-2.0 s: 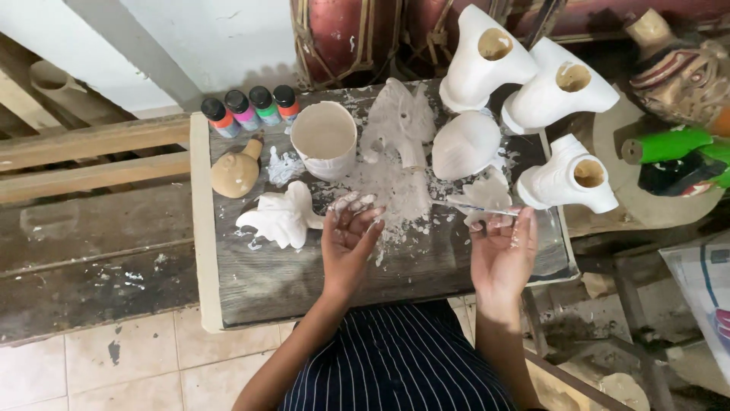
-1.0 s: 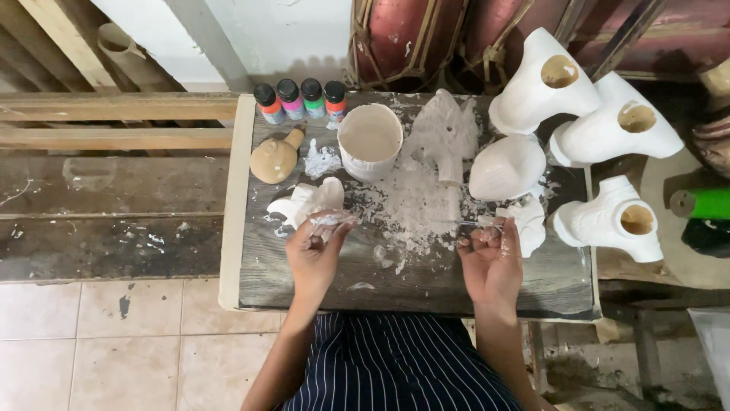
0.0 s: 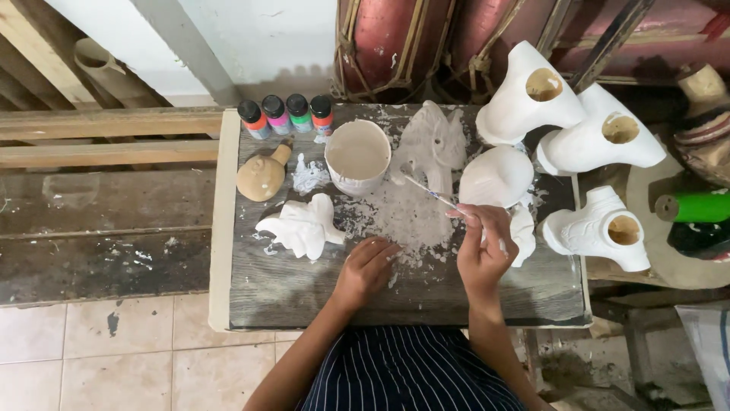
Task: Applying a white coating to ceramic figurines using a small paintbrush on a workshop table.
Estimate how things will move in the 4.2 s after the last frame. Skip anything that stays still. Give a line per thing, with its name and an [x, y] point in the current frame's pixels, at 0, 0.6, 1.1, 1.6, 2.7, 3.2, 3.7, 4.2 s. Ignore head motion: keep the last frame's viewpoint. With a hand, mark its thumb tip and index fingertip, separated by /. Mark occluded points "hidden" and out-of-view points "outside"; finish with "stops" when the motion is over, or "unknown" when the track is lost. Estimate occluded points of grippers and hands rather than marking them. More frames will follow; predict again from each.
small thin paintbrush: [439, 198] [437, 201] [429, 210] [424, 211] [416, 155] [442, 202] [435, 203] [435, 201]
right hand: [472, 211]/[460, 211] [467, 214]/[454, 212] [451, 220]/[439, 216] [445, 225]/[435, 221] [466, 152]/[449, 154] [494, 222]/[475, 220] [480, 223]/[464, 219] [473, 219]/[458, 215]

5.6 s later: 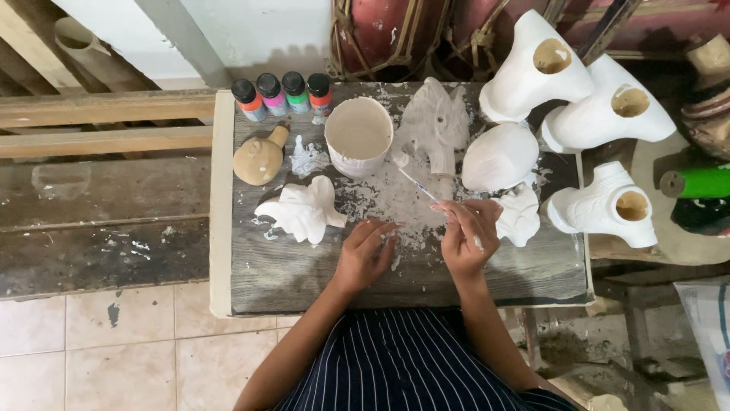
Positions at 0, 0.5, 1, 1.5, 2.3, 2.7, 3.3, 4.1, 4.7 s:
small thin paintbrush: [428, 193] [429, 184] [434, 181] [435, 185] [436, 178] [436, 170] [446, 154] stops
left hand: [394, 235]/[396, 226] [393, 236]/[396, 227] [380, 232]/[386, 214] [369, 227]/[370, 201] [379, 227]/[379, 206] [381, 225]/[383, 204] [379, 226]/[383, 210] [379, 226]/[372, 206] [380, 227]/[377, 206]
right hand: [449, 207]/[439, 205] [458, 204]/[445, 199] [462, 197]/[450, 192] [465, 198]/[454, 196] [462, 181]/[451, 182] [461, 168]/[448, 172] [457, 153]/[447, 156] [467, 142]/[453, 155] [472, 150]/[458, 159]

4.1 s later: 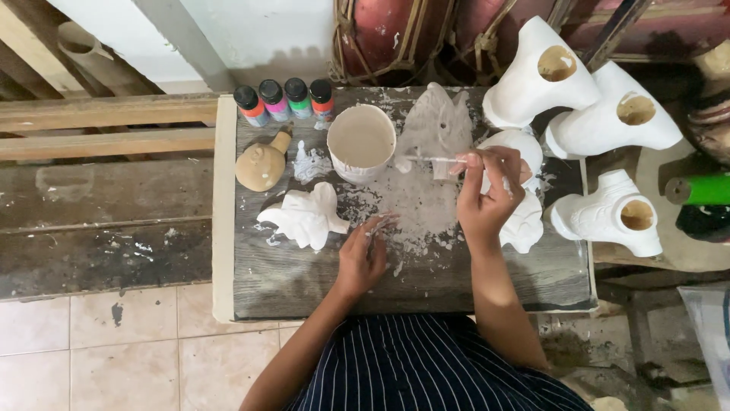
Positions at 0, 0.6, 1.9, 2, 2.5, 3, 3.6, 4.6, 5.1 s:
small thin paintbrush: [445, 160] [443, 164] [443, 170] [447, 164] [446, 177] [443, 176] [441, 179] [442, 169] [443, 173]
right hand: [470, 152]/[456, 164] [475, 159]/[461, 168] [471, 170]/[459, 173] [475, 172]/[464, 172] [468, 177]/[458, 180] [467, 186]/[456, 183] [463, 177]/[449, 179] [463, 161]/[453, 169] [461, 166]/[451, 175]

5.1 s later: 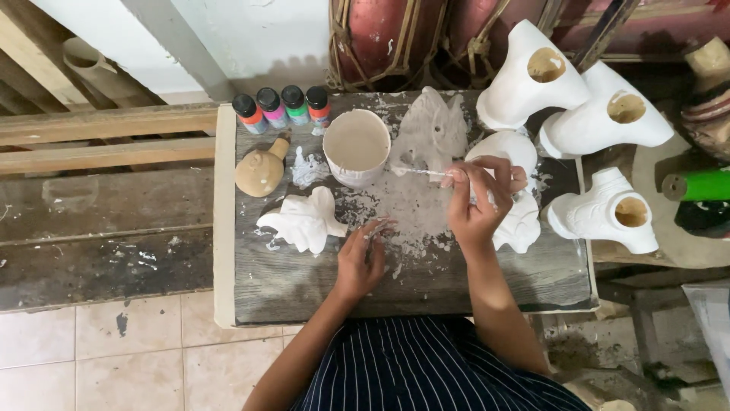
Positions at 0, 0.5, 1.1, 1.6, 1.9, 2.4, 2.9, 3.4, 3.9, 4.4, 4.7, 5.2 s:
small thin paintbrush: [437, 174] [442, 179] [440, 172] [441, 163] [441, 173] [436, 170] [435, 174] [435, 180] [438, 171] [441, 164] [437, 165] [455, 150]
left hand: [380, 237]/[379, 219] [382, 237]/[380, 219] [379, 238]/[384, 221] [379, 237]/[379, 220] [381, 238]/[378, 219] [378, 236]/[381, 223] [378, 238]/[362, 220] [379, 237]/[380, 222] [378, 238]/[381, 223] [379, 235]/[380, 221] stops
right hand: [454, 166]/[445, 175] [464, 170]/[452, 180] [466, 165]/[453, 175] [465, 160]/[450, 165] [458, 159]/[447, 171] [453, 160]/[444, 172] [451, 166]/[445, 178] [450, 175]/[446, 184] [458, 168]/[449, 174] [460, 154]/[450, 166] [463, 152]/[452, 166] [468, 143]/[454, 154]

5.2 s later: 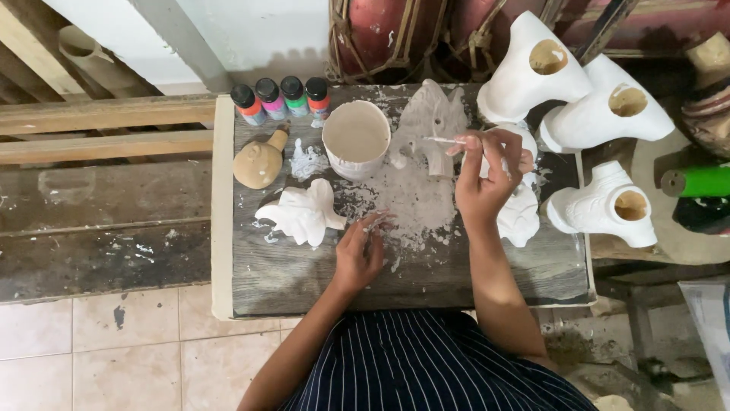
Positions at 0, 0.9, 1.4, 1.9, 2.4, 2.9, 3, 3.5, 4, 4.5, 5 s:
small thin paintbrush: [456, 142] [443, 152] [448, 140] [455, 150] [442, 202] [433, 221] [436, 220] [438, 220] stops
left hand: [377, 228]/[374, 213] [376, 230]/[379, 216] [375, 231]/[378, 216] [377, 231]/[378, 216] [394, 246]/[386, 234] [378, 250]/[383, 248] [369, 249]/[377, 244] [368, 247]/[375, 235] [370, 243]/[376, 231] [381, 254]/[384, 249] [343, 239]/[326, 218]
right hand: [469, 134]/[455, 145] [477, 135]/[464, 146] [462, 130]/[450, 144] [491, 134]/[472, 150] [489, 227]/[481, 223] [465, 243]/[466, 242] [467, 241]/[466, 239] [471, 243]/[470, 240] stops

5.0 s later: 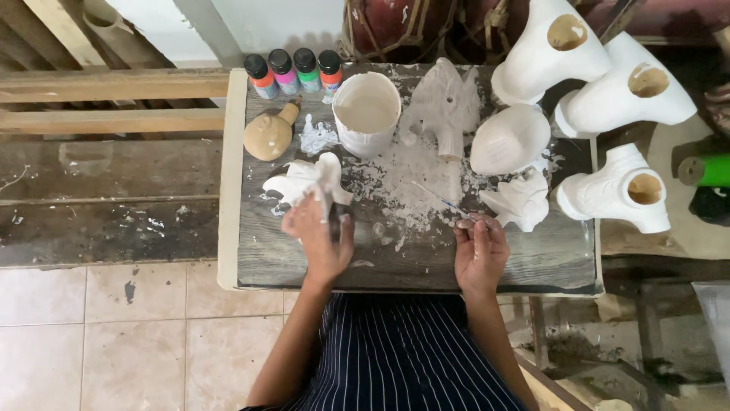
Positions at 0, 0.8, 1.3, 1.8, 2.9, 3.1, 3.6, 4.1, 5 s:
small thin paintbrush: [447, 203] [446, 205] [447, 205] [449, 207] [471, 206] [469, 205] [464, 208] [441, 97] [450, 110]
white figurine head with curved crest: [308, 184] [307, 186] [307, 185] [316, 197] [413, 207] [409, 207] stops
left hand: [347, 211]/[331, 188] [354, 212]/[258, 193] [357, 210]/[260, 186] [364, 231]/[264, 194] [413, 258]/[374, 169] [409, 258]/[365, 169] [404, 258]/[362, 162] [401, 261]/[371, 166] [402, 255]/[373, 167]
right hand: [480, 224]/[478, 221] [478, 223]/[476, 223] [479, 224]/[478, 222] [481, 224]/[478, 222] [498, 225]/[493, 222] [498, 224]/[493, 220] [497, 222]/[494, 220] [477, 103]/[466, 100] [493, 109]/[482, 108]

